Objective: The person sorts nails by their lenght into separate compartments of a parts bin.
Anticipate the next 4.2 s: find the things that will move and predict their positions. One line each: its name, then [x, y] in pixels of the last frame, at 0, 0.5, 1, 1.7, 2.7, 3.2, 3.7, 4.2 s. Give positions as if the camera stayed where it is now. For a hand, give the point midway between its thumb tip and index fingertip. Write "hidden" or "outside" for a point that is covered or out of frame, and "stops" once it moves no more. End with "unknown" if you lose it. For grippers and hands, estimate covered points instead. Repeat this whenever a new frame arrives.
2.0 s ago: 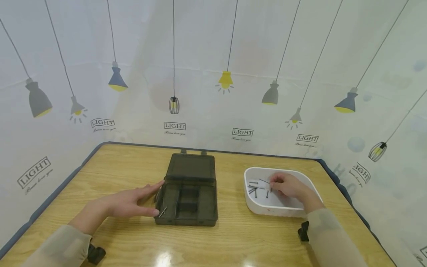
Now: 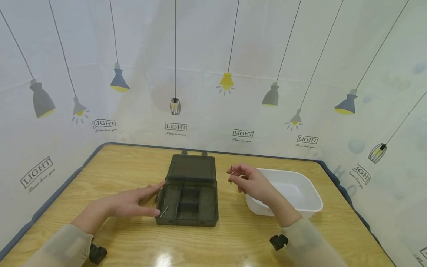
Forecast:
long steel nail: [231, 174] [213, 178] [195, 183] [180, 192] [168, 210] stops
right hand: [228, 175] [212, 175] [197, 178] [183, 186] [201, 182] [241, 175] [261, 182] [264, 187]

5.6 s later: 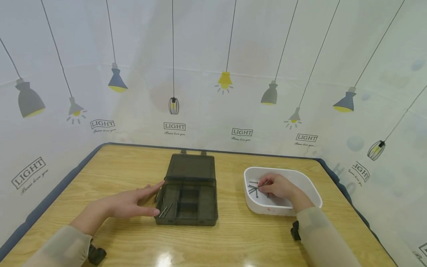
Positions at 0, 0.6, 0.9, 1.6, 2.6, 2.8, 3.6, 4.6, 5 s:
long steel nail: [257, 188] [257, 188] [257, 188] [258, 180] [254, 169] [248, 169] [218, 175] [182, 187] [176, 198]
right hand: [257, 186] [258, 187] [258, 187] [259, 181] [252, 171] [247, 170] [218, 176] [184, 187] [179, 189]

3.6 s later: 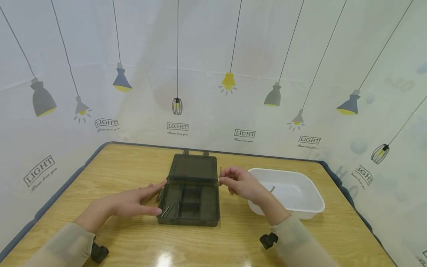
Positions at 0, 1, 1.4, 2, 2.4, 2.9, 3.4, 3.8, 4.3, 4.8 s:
long steel nail: [220, 176] [184, 186] [178, 197] [172, 211] stops
right hand: [220, 177] [186, 187] [182, 189] [182, 190] [201, 184] [242, 176] [256, 185] [256, 189] [255, 188] [257, 185]

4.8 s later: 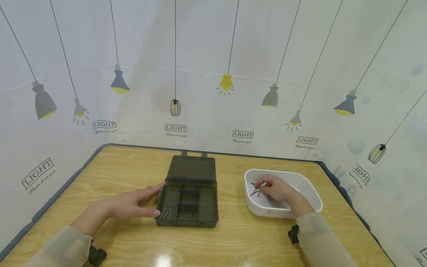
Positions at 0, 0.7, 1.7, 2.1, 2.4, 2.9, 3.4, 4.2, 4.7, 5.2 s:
long steel nail: [255, 191] [257, 190] [258, 190] [258, 190] [258, 189] [260, 185] [257, 179] [226, 183] [209, 184] [196, 189]
right hand: [256, 186] [257, 187] [258, 188] [258, 188] [257, 188] [256, 181] [254, 174] [227, 178] [210, 183] [197, 186]

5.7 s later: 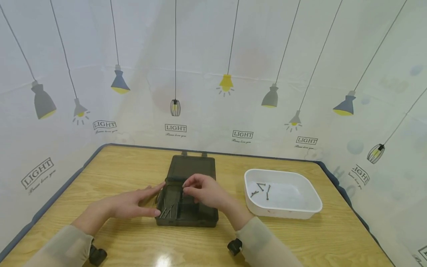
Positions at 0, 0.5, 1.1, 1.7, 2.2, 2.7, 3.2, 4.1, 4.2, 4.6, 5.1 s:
long steel nail: [183, 192] [178, 198] [173, 211] stops
right hand: [186, 187] [181, 189] [199, 185] [245, 178] [256, 190] [256, 192] [254, 190] [256, 192] stops

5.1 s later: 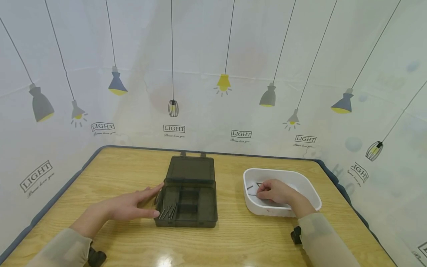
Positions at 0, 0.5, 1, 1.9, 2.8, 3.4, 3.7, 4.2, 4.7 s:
long steel nail: [255, 195] [255, 195] [255, 194] [257, 184] [231, 183] [203, 186] [192, 192] [180, 193] [174, 197]
right hand: [256, 193] [257, 194] [258, 194] [256, 184] [231, 183] [204, 188] [194, 190] [182, 190] [177, 191]

